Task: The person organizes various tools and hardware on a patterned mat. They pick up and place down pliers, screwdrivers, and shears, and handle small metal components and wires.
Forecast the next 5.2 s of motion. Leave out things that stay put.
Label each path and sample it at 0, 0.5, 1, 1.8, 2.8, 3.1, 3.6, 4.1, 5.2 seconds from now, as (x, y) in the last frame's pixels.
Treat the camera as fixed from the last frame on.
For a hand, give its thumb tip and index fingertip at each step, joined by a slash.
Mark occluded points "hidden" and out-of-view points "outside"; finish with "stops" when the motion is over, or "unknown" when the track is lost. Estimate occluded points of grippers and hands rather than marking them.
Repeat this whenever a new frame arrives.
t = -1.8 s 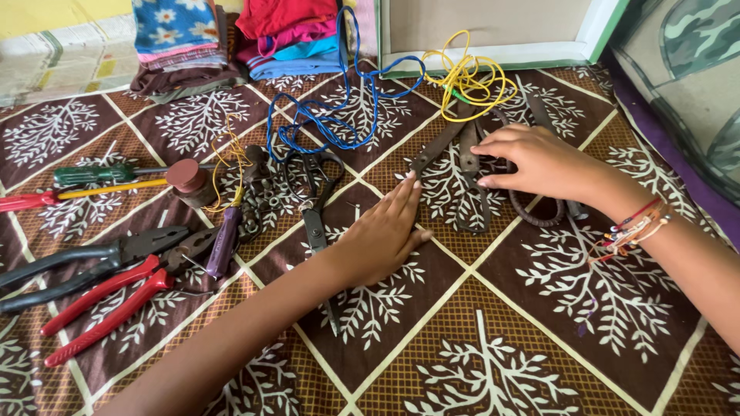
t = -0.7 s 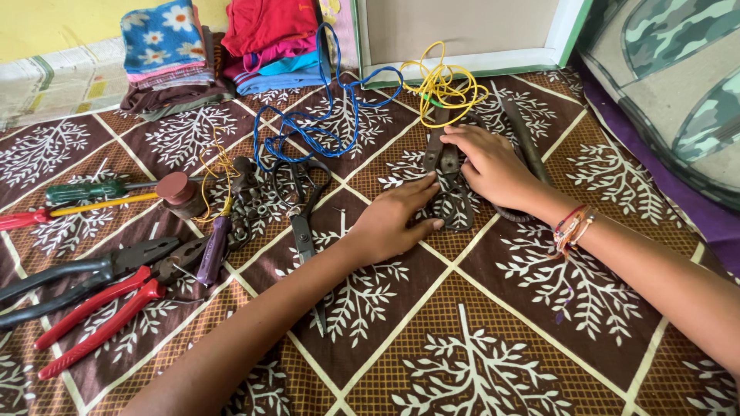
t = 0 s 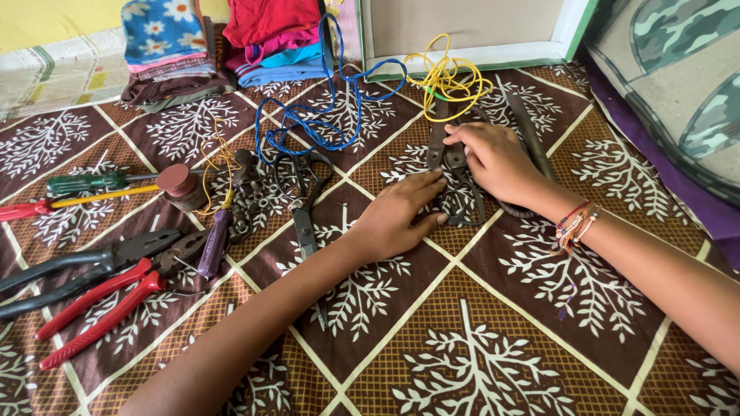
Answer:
rusty metal tin snips: (453, 162) (452, 166) (448, 176) (448, 165) (450, 162) stops
left hand: (444, 219)/(445, 181) (413, 172)/(401, 133) (422, 174)/(404, 130) (423, 178)/(419, 148) (418, 187)/(424, 176) (419, 188)/(421, 183) (432, 203)/(435, 175) (443, 212)/(444, 184) (321, 211)/(314, 179)
right hand: (467, 155)/(449, 139) (437, 171)/(429, 152) (438, 179)/(437, 164) (430, 178)/(445, 120) (442, 159)/(439, 149) (440, 154)/(443, 146) (468, 147)/(452, 119) (479, 132)/(463, 105) (361, 286)/(340, 247)

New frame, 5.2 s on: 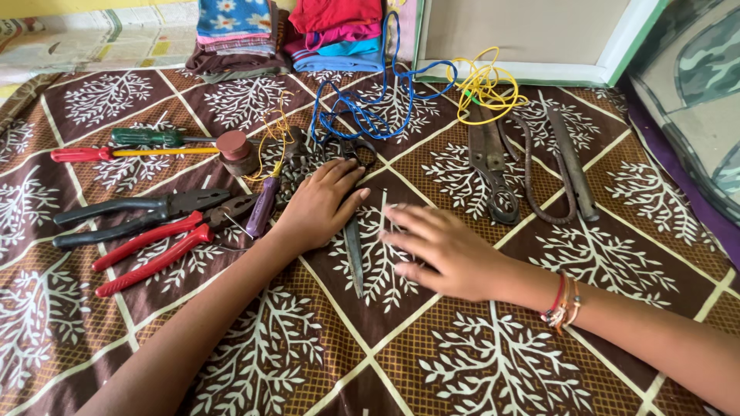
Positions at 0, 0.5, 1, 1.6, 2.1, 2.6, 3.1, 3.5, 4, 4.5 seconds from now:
black-handled scissors: (349, 220) (349, 220) (349, 220) (349, 220) (349, 220) (349, 220) (349, 220) (349, 220) (349, 220) (338, 206)
left hand: (365, 195)/(359, 166) (359, 198)/(358, 173) (348, 184)/(349, 174) (348, 186)/(347, 168) (348, 185)/(346, 169) (347, 187)/(347, 171) (348, 186)/(347, 170) (349, 186)/(347, 170) (350, 187)/(348, 171) (276, 152)/(274, 137)
right hand: (396, 270)/(380, 231) (382, 210)/(386, 185) (374, 228)/(379, 220) (366, 253)/(361, 243) (365, 256)/(363, 247) (362, 264)/(352, 257) (366, 285)/(360, 271) (370, 282)/(361, 271) (377, 213)/(373, 211) (370, 233)/(332, 210)

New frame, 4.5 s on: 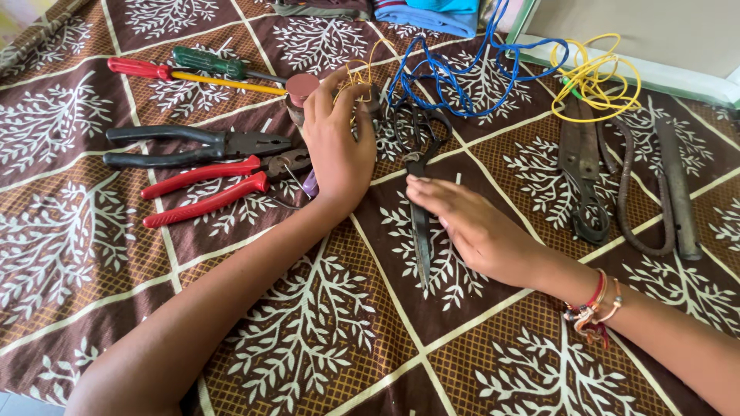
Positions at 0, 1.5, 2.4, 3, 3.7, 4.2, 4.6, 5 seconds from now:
black-handled scissors: (416, 185) (560, 194) (501, 214) (502, 237) (509, 216) (524, 199) stops
left hand: (360, 110)/(361, 93) (379, 117)/(381, 102) (420, 155)/(448, 187) (421, 143)/(466, 182) (404, 146)/(440, 152) (404, 147)/(435, 152) (407, 146)/(437, 154) (426, 153)/(446, 165)
right hand: (445, 222)/(412, 189) (578, 242)/(581, 195) (557, 278)/(560, 227) (549, 291)/(512, 259) (601, 258)/(505, 267) (594, 230)/(512, 239) (595, 234)/(516, 236) (579, 231)/(515, 239)

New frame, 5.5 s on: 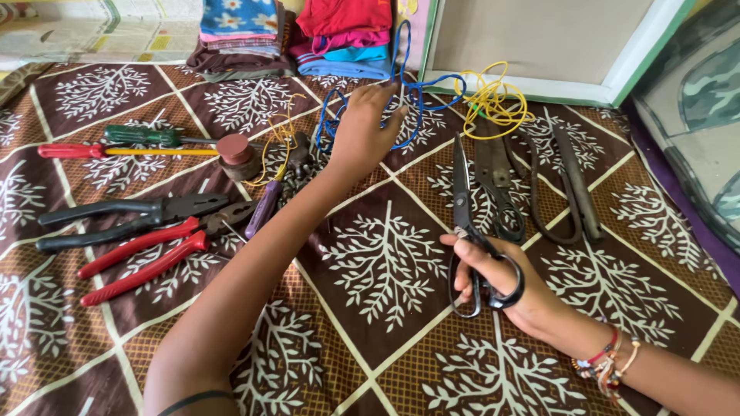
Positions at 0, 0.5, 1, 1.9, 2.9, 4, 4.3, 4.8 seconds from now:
black-handled scissors: (461, 205) (441, 207) (438, 208) (443, 206) (443, 210) (451, 207) (455, 211) (466, 200)
left hand: (410, 108)/(396, 86) (407, 155)/(404, 152) (405, 160)/(402, 154) (401, 162)/(397, 154) (401, 167)/(399, 160) (406, 169)/(402, 164) (406, 166)/(402, 160) (401, 153)/(403, 132)
right hand: (465, 244)/(442, 244) (486, 221)/(443, 241) (491, 219)/(443, 242) (493, 220)/(443, 243) (489, 218)/(443, 245) (471, 233)/(463, 252) (470, 242)/(465, 258) (481, 241)/(492, 193)

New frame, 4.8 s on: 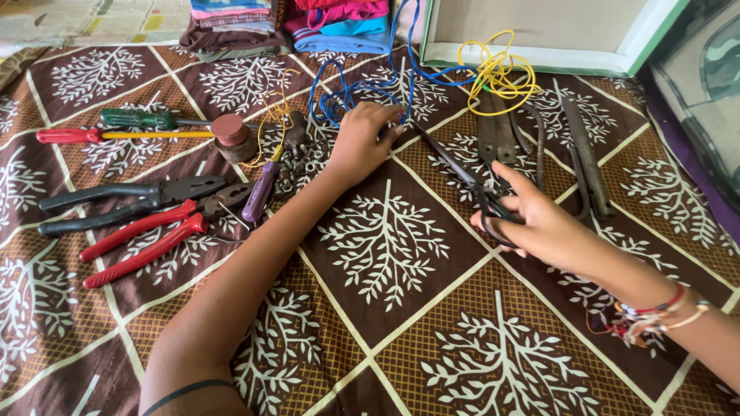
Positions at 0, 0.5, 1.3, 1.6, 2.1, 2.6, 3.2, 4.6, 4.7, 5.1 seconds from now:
black-handled scissors: (465, 178) (475, 158) (467, 160) (475, 146) (468, 148) stops
tangled blue wire: (385, 86) (383, 88) (384, 90) (382, 87) (363, 75) (361, 69) (351, 55) (406, 43) (402, 37) (401, 39)
left hand: (400, 130)/(402, 108) (394, 143)/(417, 109) (392, 141)/(415, 104) (400, 126)/(399, 97) (345, 88)/(296, 72) (304, 50)/(289, 41) (347, 52)/(344, 22) (396, 69)/(387, 49) (387, 66)/(378, 56) (346, 49)/(343, 35)
right hand: (485, 220)/(496, 170) (487, 198)/(488, 156) (456, 242)/(453, 196) (461, 223)/(461, 184) (438, 201)/(455, 135) (404, 23)/(413, 35) (343, 65)/(347, 23) (424, 101)/(420, 71) (409, 86)/(395, 49) (405, 34)/(432, 10)

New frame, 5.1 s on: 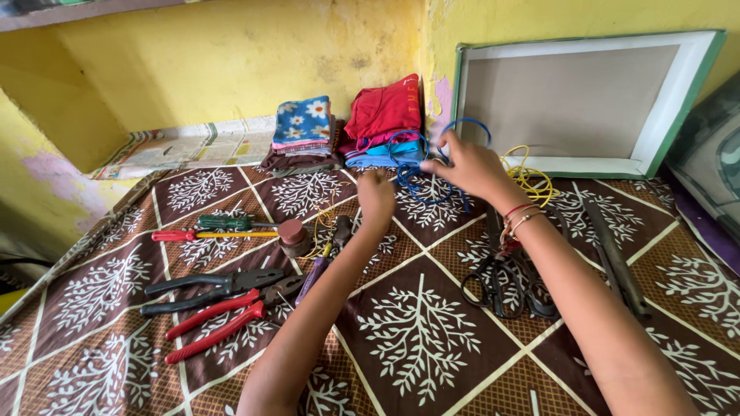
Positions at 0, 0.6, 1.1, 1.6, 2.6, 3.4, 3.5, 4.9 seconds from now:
dark round-headed metal bolt: (342, 229) (342, 229) (342, 229) (331, 257) (346, 233) (354, 254) (380, 270) (481, 316)
left hand: (384, 176)/(382, 166) (369, 220)/(374, 198) (323, 276)/(320, 259) (310, 269)/(306, 269) (308, 259)/(311, 254) (346, 271)/(342, 253) (369, 286)/(370, 272) (473, 325)/(473, 312)
right hand: (427, 168)/(447, 151) (373, 188)/(359, 169) (368, 249)/(366, 242) (356, 264)/(320, 245) (341, 239)/(347, 224) (362, 254)/(351, 233) (393, 292)/(379, 250) (496, 337)/(493, 284)

